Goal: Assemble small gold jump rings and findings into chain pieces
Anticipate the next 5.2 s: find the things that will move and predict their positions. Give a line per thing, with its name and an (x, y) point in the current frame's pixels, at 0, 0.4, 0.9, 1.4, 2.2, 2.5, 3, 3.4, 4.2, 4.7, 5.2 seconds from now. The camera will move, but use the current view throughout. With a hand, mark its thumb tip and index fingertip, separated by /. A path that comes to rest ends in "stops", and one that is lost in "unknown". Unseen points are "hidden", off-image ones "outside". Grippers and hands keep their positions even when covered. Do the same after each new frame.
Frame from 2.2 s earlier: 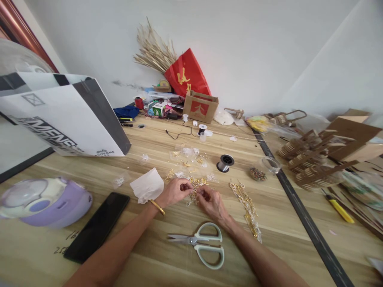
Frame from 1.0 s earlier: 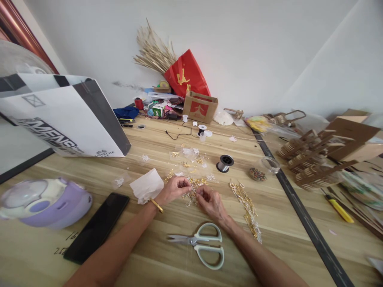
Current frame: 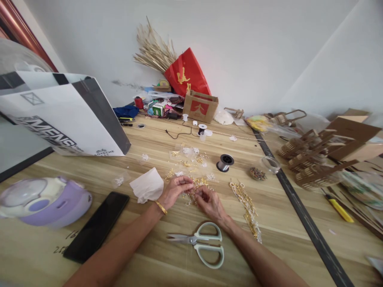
left hand: (194, 186)/(193, 183) (198, 188)/(195, 197) (198, 190)/(197, 190) (197, 188)/(195, 188) (195, 186)/(195, 185) (195, 187)/(195, 186) (196, 186)/(194, 187) (197, 188)/(196, 189) (197, 189)/(198, 192) stops

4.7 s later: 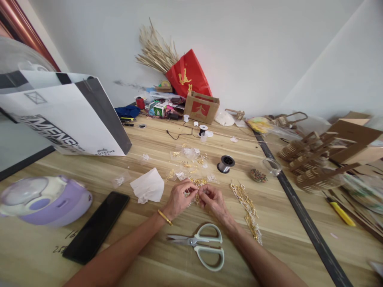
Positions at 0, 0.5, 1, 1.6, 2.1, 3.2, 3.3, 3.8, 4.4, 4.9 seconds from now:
small gold chain piece with clear bead: (199, 190) (199, 189) (198, 190) (197, 190) (195, 187) (196, 190) (197, 190) (198, 190) (197, 196) (198, 198)
left hand: (198, 191)/(200, 193) (198, 191)/(201, 192) (197, 190)/(199, 192) (197, 190)/(198, 192) (195, 185)/(193, 188) (196, 190)/(195, 192) (197, 190)/(196, 192) (197, 190)/(197, 192) (196, 197)/(198, 198) (200, 202)/(198, 204)

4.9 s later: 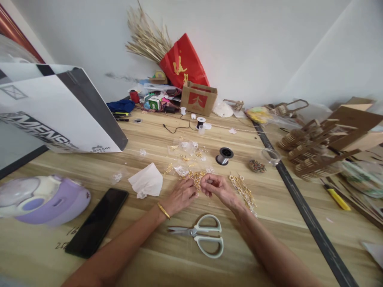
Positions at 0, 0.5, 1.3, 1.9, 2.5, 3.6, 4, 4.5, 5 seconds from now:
small gold chain piece with clear bead: (196, 191) (197, 192) (195, 194) (190, 206) (193, 199) stops
left hand: (198, 195)/(197, 196) (196, 193)/(196, 197) (193, 199)/(196, 200) (187, 211)/(187, 216) (201, 200)/(197, 199) (195, 196)/(192, 203) (196, 200)/(192, 206) (195, 199)/(192, 204) (195, 197)/(192, 203)
right hand: (201, 184)/(202, 188) (202, 183)/(203, 186) (201, 186)/(200, 187) (197, 195)/(197, 197) (197, 192)/(197, 194) (210, 185)/(209, 188) (217, 181)/(215, 182) (209, 184)/(210, 186) (214, 186)/(214, 187)

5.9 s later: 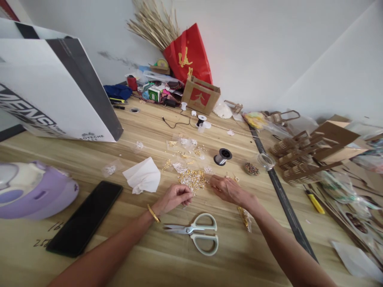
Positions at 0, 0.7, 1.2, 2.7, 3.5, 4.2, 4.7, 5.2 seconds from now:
small gold jump ring: (209, 184) (219, 195) (224, 192) (199, 193) (197, 193) (196, 195) (197, 194) hidden
left hand: (195, 195)/(191, 200) (200, 204)/(201, 209) (202, 205)/(202, 209) (197, 197)/(197, 200) (196, 192)/(194, 196) (198, 198)/(195, 201) (199, 198)/(195, 197) (200, 197)/(195, 196)
right hand: (214, 186)/(213, 188) (221, 197)/(219, 198) (226, 194)/(226, 197) (202, 196)/(197, 196) (199, 195)/(197, 196) (199, 198)/(194, 198) stops

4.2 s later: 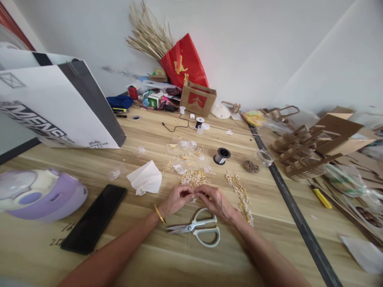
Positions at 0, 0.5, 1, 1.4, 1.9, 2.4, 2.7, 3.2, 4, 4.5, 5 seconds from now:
left hand: (197, 196)/(195, 199) (197, 195)/(194, 195) (198, 194)/(195, 194) (198, 194)/(194, 195) (197, 195)/(195, 195) (194, 192)/(192, 192) (194, 192)/(191, 192) (194, 195)/(191, 195) (193, 196)/(194, 197) (194, 195)/(193, 197) (193, 192)/(192, 191)

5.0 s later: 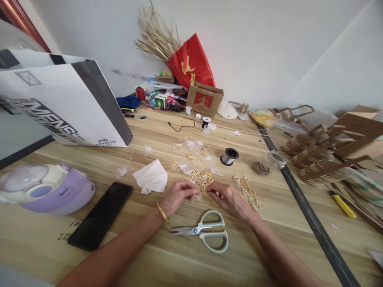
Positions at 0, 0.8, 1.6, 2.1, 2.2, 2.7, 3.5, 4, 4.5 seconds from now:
left hand: (200, 192)/(198, 191) (204, 201)/(203, 203) (203, 194)/(200, 199) (203, 193)/(200, 197) (203, 193)/(201, 197) (202, 194)/(200, 195) (203, 197)/(199, 197) (203, 194)/(199, 194) (198, 195)/(200, 198)
right hand: (209, 192)/(206, 195) (204, 195)/(203, 199) (205, 194)/(200, 196) (204, 195)/(201, 197) (203, 195)/(201, 198) (202, 196)/(199, 199) (200, 199)/(199, 195) (201, 197)/(201, 198) (201, 200)/(202, 198)

